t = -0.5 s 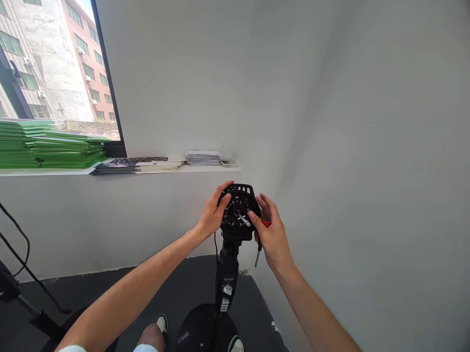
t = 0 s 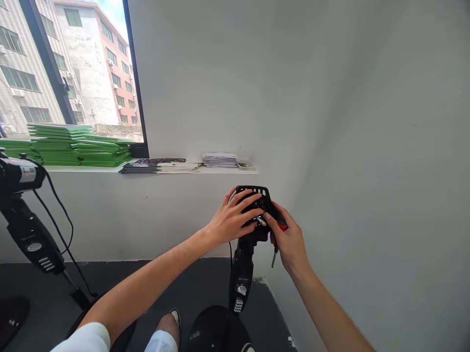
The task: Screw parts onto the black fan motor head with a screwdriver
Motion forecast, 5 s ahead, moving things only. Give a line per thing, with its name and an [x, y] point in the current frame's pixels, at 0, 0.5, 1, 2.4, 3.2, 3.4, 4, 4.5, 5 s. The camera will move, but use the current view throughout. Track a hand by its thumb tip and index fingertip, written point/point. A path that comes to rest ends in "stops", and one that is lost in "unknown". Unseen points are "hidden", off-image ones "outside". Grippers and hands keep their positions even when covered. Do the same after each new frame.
red-handled screwdriver: [279, 235] [277, 238] [279, 245] [293, 229] [307, 229] [301, 223] [306, 228] [298, 227] [301, 228]
left hand: [257, 221]/[264, 212] [263, 217]/[266, 211] [264, 215]/[266, 213] [264, 214]/[265, 214] [263, 224]/[250, 180] [262, 222]/[251, 183] stops
right hand: [264, 211]/[267, 202] [264, 211]/[267, 201] [274, 211]/[272, 208] [303, 234]/[295, 242] [298, 224]/[320, 235] [297, 225]/[309, 226] [301, 229]/[309, 228] [295, 232]/[300, 225] [295, 222]/[314, 234]

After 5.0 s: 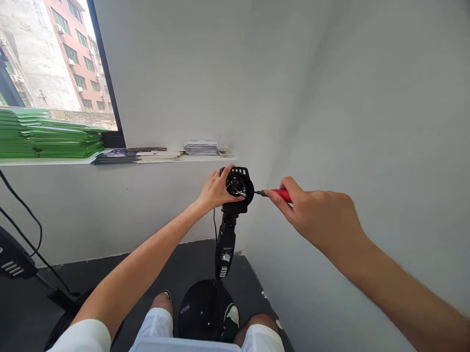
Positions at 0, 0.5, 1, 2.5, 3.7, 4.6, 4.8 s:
right hand: [270, 190]/[284, 199] [274, 192]/[283, 194] [274, 199]/[278, 192] [277, 189]/[285, 192] [274, 194]/[277, 192] [276, 193]/[294, 204] [273, 200]/[281, 198]

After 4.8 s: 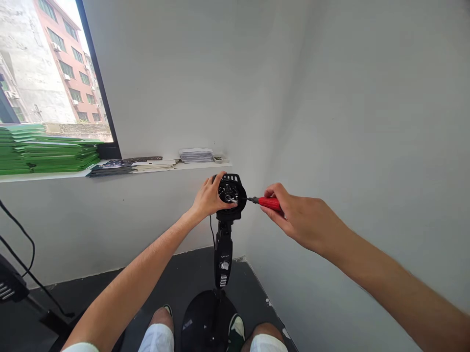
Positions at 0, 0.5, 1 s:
right hand: [261, 203]/[269, 201] [264, 198]/[278, 205] [261, 204]/[269, 203]

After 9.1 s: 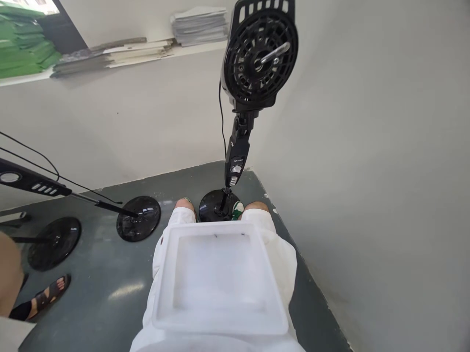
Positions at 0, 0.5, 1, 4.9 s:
red-handled screwdriver: hidden [285, 228] [262, 264] hidden

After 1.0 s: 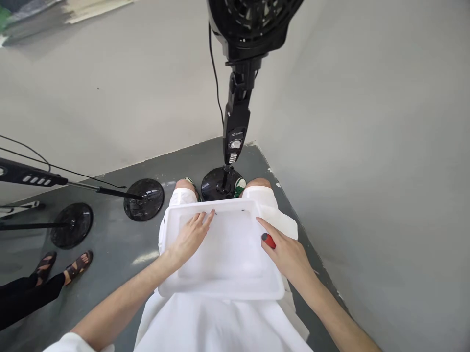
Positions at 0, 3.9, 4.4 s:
left hand: [203, 226]/[213, 210] [196, 178]/[203, 181] [196, 178]/[204, 181]

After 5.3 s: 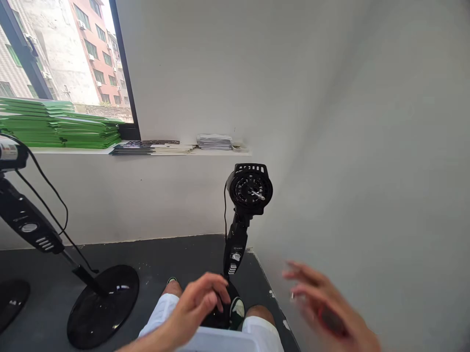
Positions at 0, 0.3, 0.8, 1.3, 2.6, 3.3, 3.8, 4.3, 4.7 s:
red-handled screwdriver: [330, 319] [285, 184] [268, 183] [266, 180] [271, 180] [289, 168] [282, 167] [280, 181] [281, 173]
small metal screw: [292, 297] [263, 181] [253, 181] [252, 179] hidden [256, 179] stops
left hand: [215, 289]/[225, 283] [228, 176]/[226, 164] [248, 172]/[254, 164] [250, 170]/[256, 162] [252, 180]/[256, 177] stops
right hand: [296, 282]/[292, 278] [266, 182]/[266, 183] [255, 179]/[254, 180] [254, 178]/[256, 181] [255, 176]/[259, 163] [295, 150]/[294, 171] [297, 146]/[287, 169] [277, 184]/[288, 184] [276, 175]/[290, 176]

